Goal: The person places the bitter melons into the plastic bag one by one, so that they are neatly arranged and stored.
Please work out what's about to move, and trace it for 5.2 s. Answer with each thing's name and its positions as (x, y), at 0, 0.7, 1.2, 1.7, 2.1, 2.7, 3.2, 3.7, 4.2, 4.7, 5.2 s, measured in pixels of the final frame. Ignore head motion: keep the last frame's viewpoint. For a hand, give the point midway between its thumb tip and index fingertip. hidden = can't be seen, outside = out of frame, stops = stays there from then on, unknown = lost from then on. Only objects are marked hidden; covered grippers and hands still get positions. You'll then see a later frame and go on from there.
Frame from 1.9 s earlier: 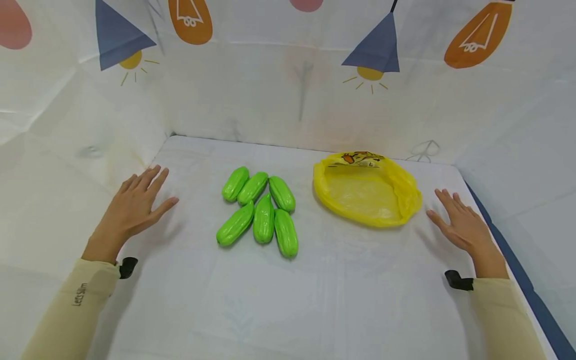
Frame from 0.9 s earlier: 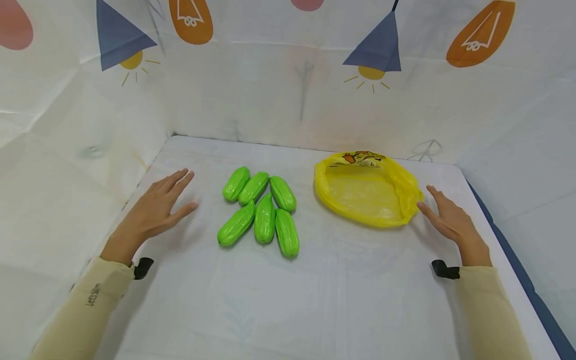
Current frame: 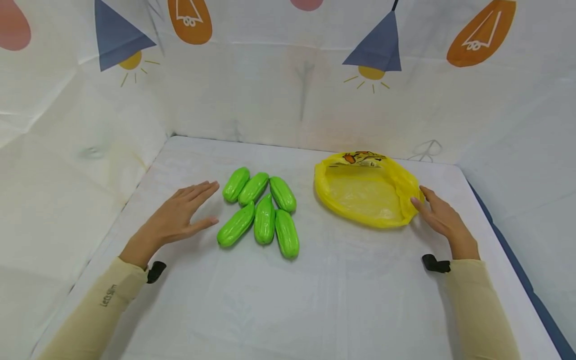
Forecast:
green bitter melon: (236, 226) (236, 226) (236, 226) (236, 226) (237, 226) (238, 227) (239, 227) (238, 225) (241, 223) (244, 220) (258, 215)
left hand: (214, 204) (228, 218) (232, 226) (235, 231) (235, 234) (236, 234) (237, 234) (236, 233) (238, 230) (241, 229) (254, 223)

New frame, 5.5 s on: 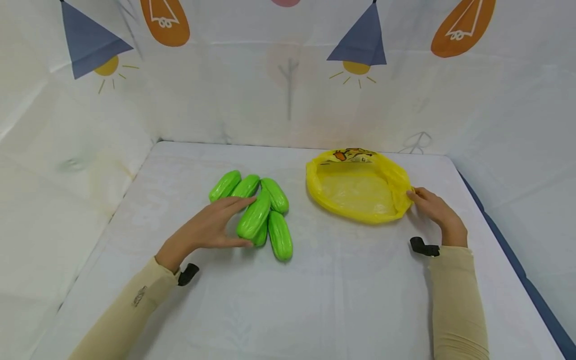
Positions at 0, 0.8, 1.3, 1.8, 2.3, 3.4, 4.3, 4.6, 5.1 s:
green bitter melon: (254, 216) (273, 206) (291, 201) (304, 199) (313, 197) (328, 186) (340, 185) (347, 185) (355, 190)
left hand: (252, 223) (272, 213) (291, 206) (304, 206) (314, 202) (330, 190) (344, 189) (350, 189) (359, 192)

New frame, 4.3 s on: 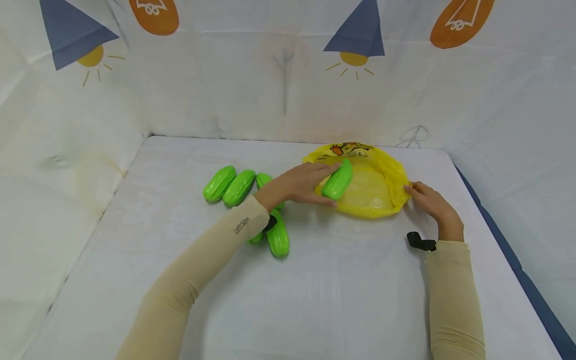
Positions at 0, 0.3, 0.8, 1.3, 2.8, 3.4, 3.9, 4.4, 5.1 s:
green bitter melon: (337, 181) (344, 181) (352, 185) (361, 182) (363, 188) stops
left hand: (341, 185) (347, 185) (357, 188) (368, 186) (368, 193) stops

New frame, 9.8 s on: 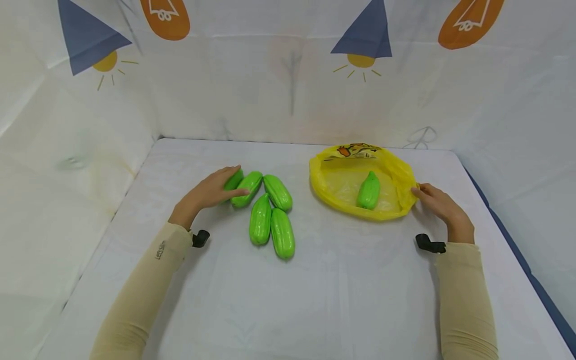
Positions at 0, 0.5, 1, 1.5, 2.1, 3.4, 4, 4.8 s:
green bitter melon: (231, 182) (228, 183) (222, 185) (219, 185) (219, 184) (224, 185) (226, 185) (238, 177)
left hand: (242, 178) (235, 179) (225, 187) (219, 188) (218, 186) (221, 186) (225, 187) (237, 177)

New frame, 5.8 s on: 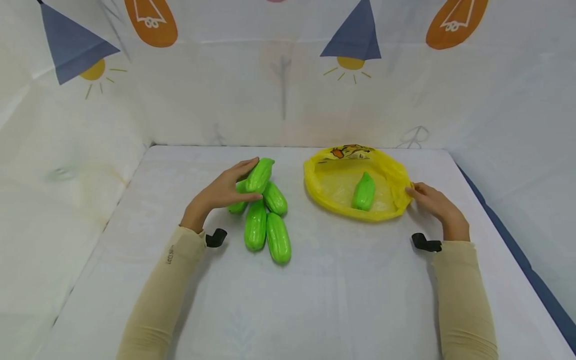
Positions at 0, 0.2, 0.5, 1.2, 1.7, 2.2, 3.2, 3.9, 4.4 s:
green bitter melon: (258, 177) (265, 178) (273, 180) (295, 180) (310, 181) (326, 180) (341, 174) (349, 176) (351, 183)
left hand: (259, 177) (266, 178) (274, 180) (297, 181) (314, 183) (330, 182) (346, 174) (356, 176) (358, 181)

